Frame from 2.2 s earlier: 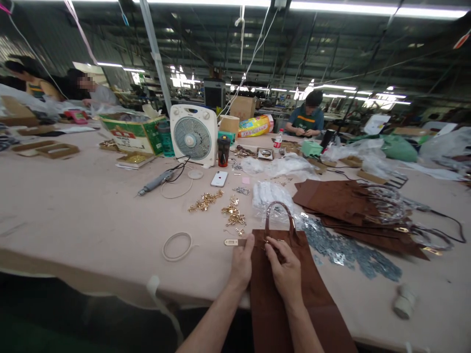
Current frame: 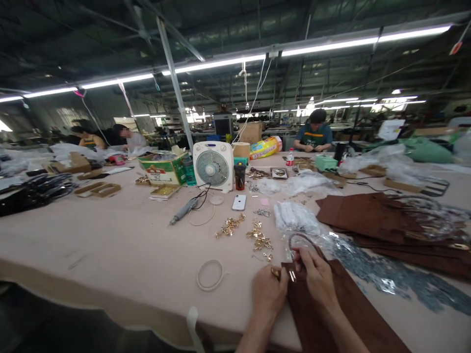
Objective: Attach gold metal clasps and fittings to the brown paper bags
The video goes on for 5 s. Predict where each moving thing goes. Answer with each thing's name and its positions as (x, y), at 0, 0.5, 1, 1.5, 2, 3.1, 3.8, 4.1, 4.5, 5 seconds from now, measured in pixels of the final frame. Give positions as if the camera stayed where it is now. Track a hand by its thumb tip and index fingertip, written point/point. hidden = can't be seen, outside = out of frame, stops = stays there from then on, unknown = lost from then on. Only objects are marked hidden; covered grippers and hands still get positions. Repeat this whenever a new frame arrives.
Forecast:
brown bag panel with handle: (335, 314) (334, 311) (333, 301) (332, 298) (332, 295) (335, 349) (325, 350) (325, 351) (319, 344) (325, 346)
small gold metal fitting: hidden hidden hidden hidden (265, 229) (363, 304) (361, 296) (350, 286) (341, 287) (343, 284)
left hand: (281, 268)/(284, 280) (277, 269)/(281, 278) (279, 273)/(281, 278) (278, 269)/(281, 280) (275, 268)/(280, 280) (278, 263)/(281, 277) (274, 267)/(280, 259) (326, 278)/(333, 278) (333, 278)/(336, 280) (350, 263)/(352, 274)
right hand: (301, 251)/(292, 250) (282, 246)/(276, 242) unknown

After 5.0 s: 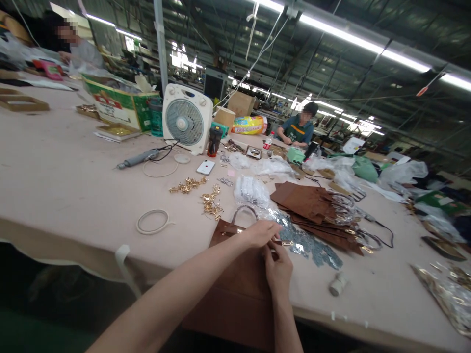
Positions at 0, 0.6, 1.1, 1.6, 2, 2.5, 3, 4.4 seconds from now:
left hand: (278, 228)/(277, 237) (263, 255)/(252, 234) (264, 253)/(253, 235) (264, 253)/(253, 235) (265, 252)/(253, 235) (265, 250)/(254, 234) (261, 251)/(256, 235) (236, 225)/(235, 221)
right hand: (267, 246)/(265, 242) (272, 244)/(271, 242) (271, 243)/(271, 244) (268, 245)/(268, 245) (267, 245)/(268, 245) (265, 243)/(264, 243) (268, 241)/(286, 234) (275, 242)/(280, 237)

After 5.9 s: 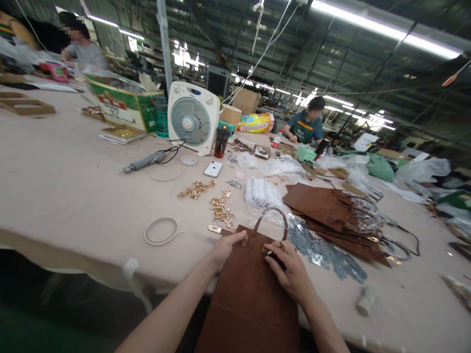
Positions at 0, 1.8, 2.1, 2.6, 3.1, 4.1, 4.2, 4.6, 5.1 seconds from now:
brown bag panel with handle: (252, 292) (340, 323) (297, 323) (275, 303) (270, 304) (267, 283) (267, 281) (269, 284) (268, 288)
small whitish cylindrical tool: (366, 300) (366, 300) (366, 300) (366, 300) (366, 300) (370, 289) (379, 294) (371, 293) (371, 299)
left hand: (249, 234)/(257, 234) (299, 285)/(266, 242) (283, 274)/(258, 236) (260, 260)/(240, 230) (254, 259)/(261, 250) (298, 272)/(303, 266) (297, 271)/(302, 265) (300, 272)/(304, 268) (304, 272)/(307, 272)
right hand: (272, 258)/(266, 246) outside (354, 302)/(316, 292) (314, 271)/(313, 261) (305, 267)/(298, 262) (375, 281)/(373, 275) (380, 284)/(379, 277) (370, 291)/(372, 282) (335, 259)/(329, 252)

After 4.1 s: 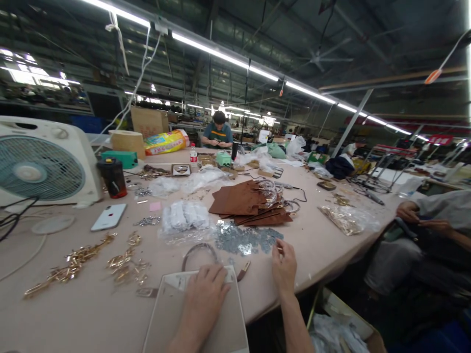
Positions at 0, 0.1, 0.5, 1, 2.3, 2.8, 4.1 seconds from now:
brown bag panel with handle: (195, 324) (195, 322) (196, 325) (193, 332) (194, 318) (197, 306) (200, 312)
right hand: (277, 246)/(277, 240) (281, 245)/(281, 239) (281, 252)/(283, 243) (249, 247)/(247, 243) (234, 242)/(233, 229) (230, 256)/(225, 249) (241, 255)/(237, 248)

